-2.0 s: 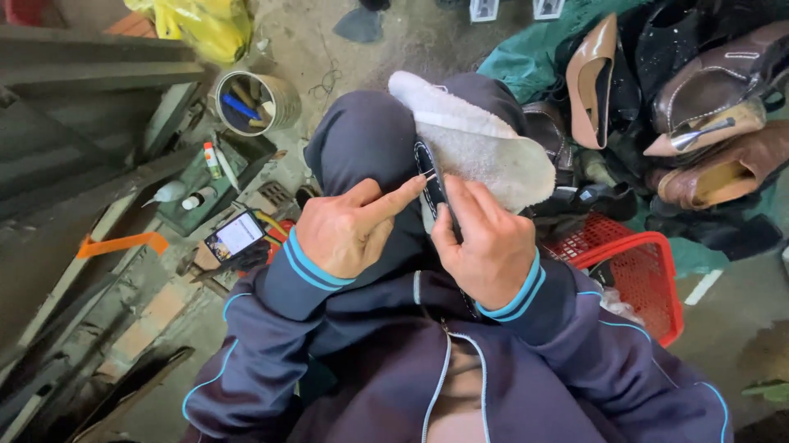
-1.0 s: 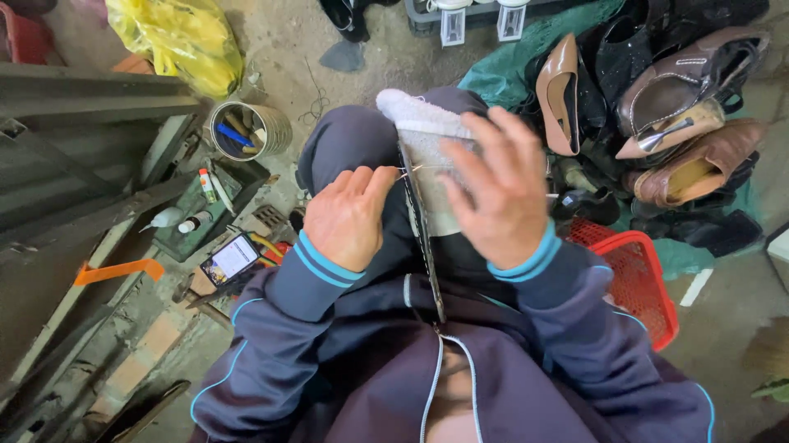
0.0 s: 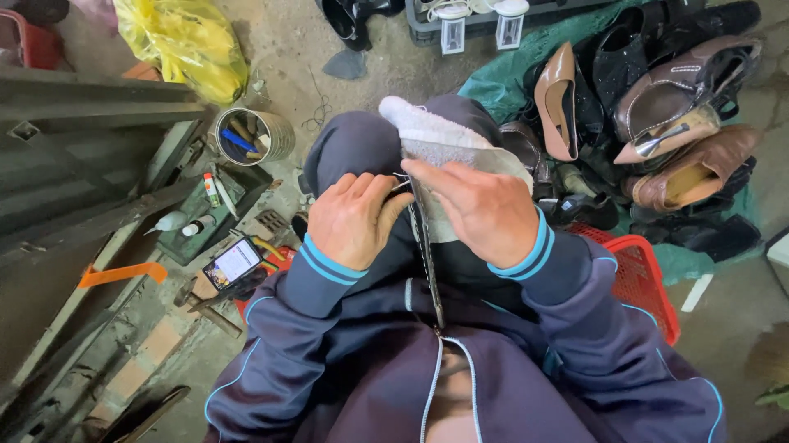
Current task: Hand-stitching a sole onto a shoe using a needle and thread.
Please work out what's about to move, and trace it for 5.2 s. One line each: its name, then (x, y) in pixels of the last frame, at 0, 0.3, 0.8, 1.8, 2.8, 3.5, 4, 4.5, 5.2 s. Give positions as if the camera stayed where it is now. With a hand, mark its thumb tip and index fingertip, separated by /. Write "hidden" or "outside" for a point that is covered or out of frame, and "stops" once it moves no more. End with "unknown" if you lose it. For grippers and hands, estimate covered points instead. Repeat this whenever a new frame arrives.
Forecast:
black sole with white stitching: (424, 240) (422, 237) (425, 236) (428, 255) (428, 240) stops
wooden-handled stitching awl: (397, 186) (325, 224) (351, 205) (399, 228) (406, 201) (406, 206) (408, 198) stops
white thread: (402, 182) (376, 195) (410, 179) (398, 196) (424, 186) (438, 192) (473, 180) (407, 180) (467, 210)
left hand: (406, 195)/(388, 195) (369, 219)/(317, 242) (360, 201)/(354, 224) (395, 211)/(381, 234) (397, 179)/(404, 178) (397, 193)/(393, 187) (402, 186)/(407, 189) (398, 191)/(406, 196) (400, 196)/(409, 195)
right hand: (441, 188)/(409, 163) (437, 184)/(424, 158) (478, 222)/(474, 229) (421, 198)/(420, 176) (437, 207)/(443, 194) (476, 214)/(470, 215) (539, 183)/(537, 181) (435, 186)/(439, 188) (438, 215)/(440, 185)

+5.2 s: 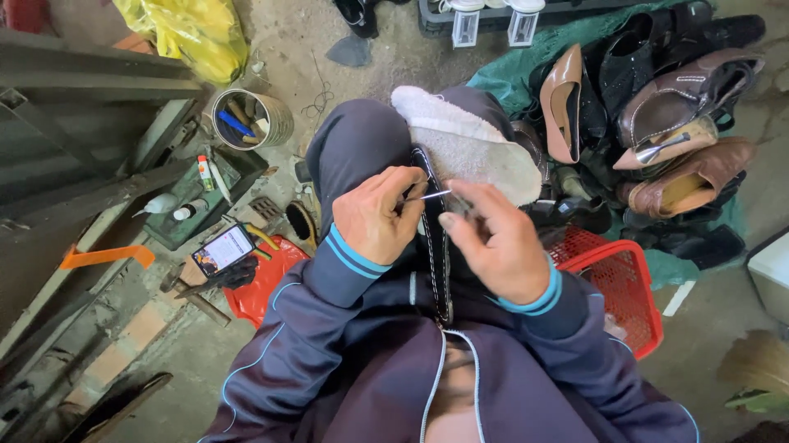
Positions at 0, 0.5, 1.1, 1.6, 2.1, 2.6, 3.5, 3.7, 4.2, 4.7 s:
black sole with white stitching: (436, 240) (440, 241) (477, 266) (471, 284) (467, 295) (462, 296) (515, 202) (524, 201) (557, 183) (572, 199)
wooden-handled stitching awl: (424, 197) (434, 195) hidden hidden hidden hidden hidden hidden (279, 273) hidden
white thread: (487, 211) (535, 238) (535, 238) (535, 238) (535, 238) (535, 238) hidden hidden hidden hidden
left hand: (410, 191)/(421, 192) (419, 188)/(429, 191) (451, 206)/(449, 194) (445, 226)/(442, 219) (437, 238)/(434, 230) (435, 239)/(433, 231) (283, 206)/(289, 208) (271, 219)/(271, 220) (282, 270)/(285, 276) (235, 207)/(223, 195)
right hand: (448, 213)/(452, 183) (444, 204)/(446, 201) (496, 238)/(489, 236) (484, 258)/(483, 262) (480, 267)/(477, 280) (478, 270)/(477, 282) (556, 169)/(545, 180) (555, 173)/(556, 186) (585, 166)/(585, 142) (594, 180)/(602, 154)

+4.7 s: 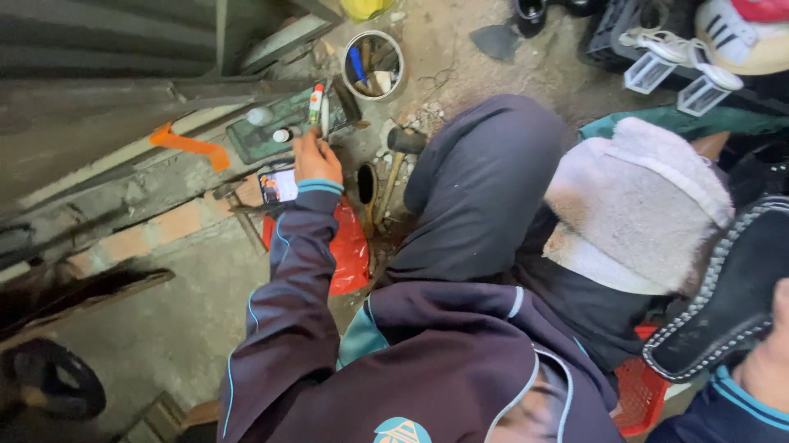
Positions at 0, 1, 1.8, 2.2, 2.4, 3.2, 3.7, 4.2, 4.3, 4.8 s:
black sole with white stitching: (734, 289) (720, 282) (736, 263) (736, 263) (742, 265) (727, 260) (728, 261) (700, 298) (700, 304) (695, 311)
white lighter with red top: (316, 107) (330, 86) (653, 240) (655, 242) (665, 238) (652, 242) (628, 236) (667, 237) (677, 237) (667, 211)
left hand: (324, 147)/(317, 131) (342, 103)/(330, 100) (661, 238)/(673, 244) (687, 224)/(678, 255) (686, 238)/(678, 247) (689, 229)/(670, 261) (650, 223)/(637, 252) (720, 243)/(674, 259) (731, 263)/(682, 249) (732, 213)/(693, 223)
right hand: (777, 282)/(781, 258) (756, 281)/(748, 281) (740, 278)/(741, 273) (736, 276)/(739, 270) (741, 278)/(745, 272) (724, 276)/(732, 273) (723, 276)/(732, 275) (745, 283)/(733, 284) (742, 284)/(726, 286) (743, 291)/(723, 292)

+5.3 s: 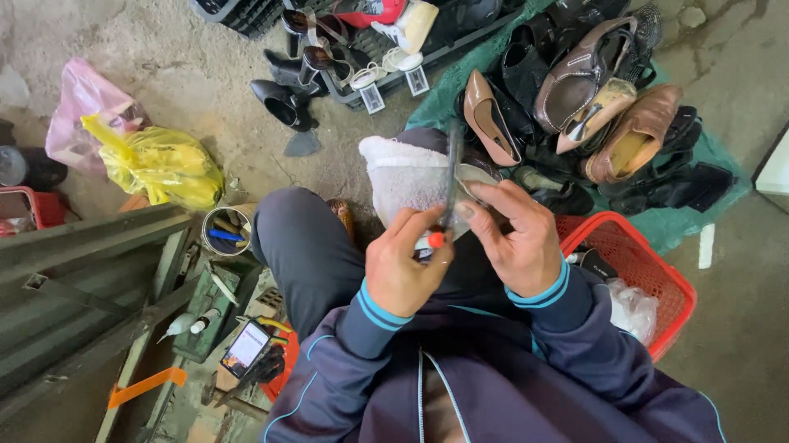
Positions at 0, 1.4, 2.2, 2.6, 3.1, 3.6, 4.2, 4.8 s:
black sole with white stitching: (451, 178) (403, 180) (418, 175) (409, 176) (427, 176) (409, 182) (390, 234) (445, 288)
white lighter with red top: (430, 242) (422, 207) (322, 221) (202, 274) (228, 272) (226, 278) (225, 286) (225, 286)
left hand: (449, 236)/(441, 216) (407, 193)/(417, 229) (322, 225)/(331, 222) (209, 268)/(212, 282) (234, 275)/(232, 283) (214, 264)/(212, 268) (323, 278)/(319, 262) (397, 339)/(385, 326)
right hand: (463, 202)/(465, 194) (443, 222)/(436, 217) (469, 200)/(462, 199) (465, 193)/(465, 195) (478, 196)/(480, 199) (462, 201)/(458, 200) (457, 215)/(451, 216) (457, 290)/(441, 274)

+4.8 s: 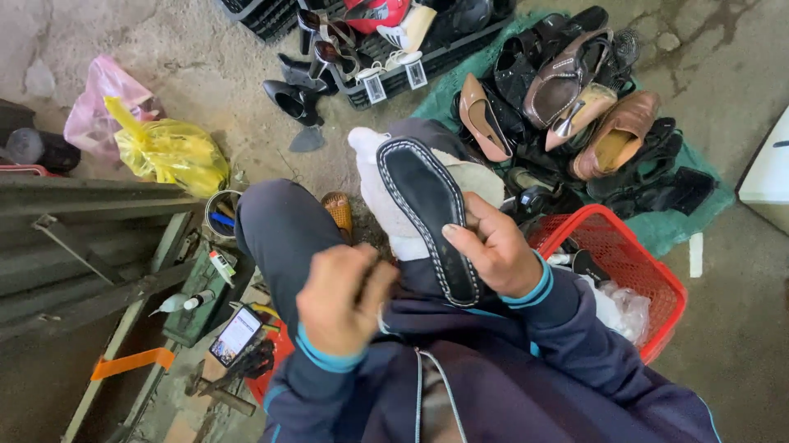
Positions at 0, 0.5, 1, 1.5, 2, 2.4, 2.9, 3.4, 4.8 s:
black sole with white stitching: (432, 218) (450, 219) (452, 203) (452, 201) (450, 198) (448, 195) (421, 208) (406, 212) (379, 211)
wooden-handled stitching awl: hidden (360, 230) (409, 163) (414, 158) (413, 160) (412, 157) (395, 165) (372, 184) (300, 154)
left hand: (385, 267)/(374, 251) (356, 252)/(357, 222) (388, 196)/(401, 177) (390, 190)/(405, 173) (389, 193)/(404, 176) (386, 190)/(404, 174) (366, 194)/(386, 180) (348, 211)/(363, 196) (357, 172)/(352, 130)
right hand: (443, 219)/(428, 204) (463, 220)/(448, 186) (467, 206)/(453, 169) (466, 205)/(450, 168) (463, 201)/(447, 164) (463, 199)/(446, 162) (435, 201)/(428, 179) (411, 204)/(396, 175) (381, 96)/(351, 116)

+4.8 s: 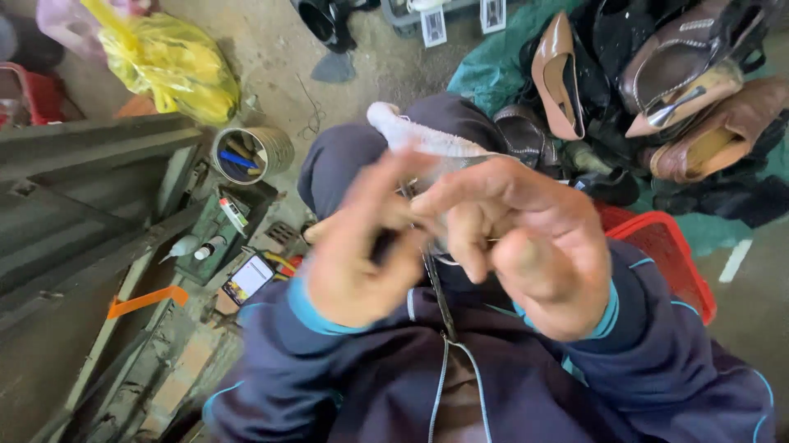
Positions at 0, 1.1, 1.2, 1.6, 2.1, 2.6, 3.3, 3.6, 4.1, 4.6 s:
black sole with white stitching: (434, 277) (434, 277) (434, 277) (434, 277) (434, 277) (434, 277) (434, 242) (433, 245) (422, 251) (422, 251)
wooden-handled stitching awl: (323, 229) (323, 229) (323, 229) (318, 231) (314, 234) (311, 235) (330, 216) (255, 239) (370, 242) (228, 318)
white thread: (488, 239) (360, 123) (472, 215) (470, 213) (433, 193) (424, 137) (373, 195) (343, 198) (387, 198) (341, 229)
left hand: (415, 233)/(421, 186) (280, 114)/(288, 121) (389, 170)/(392, 163) (455, 185)/(454, 178) (414, 154)/(402, 138) (396, 192)/(389, 199) (380, 216)/(322, 226) (270, 233)/(231, 232) (355, 234)/(363, 213) (222, 314)/(224, 314)

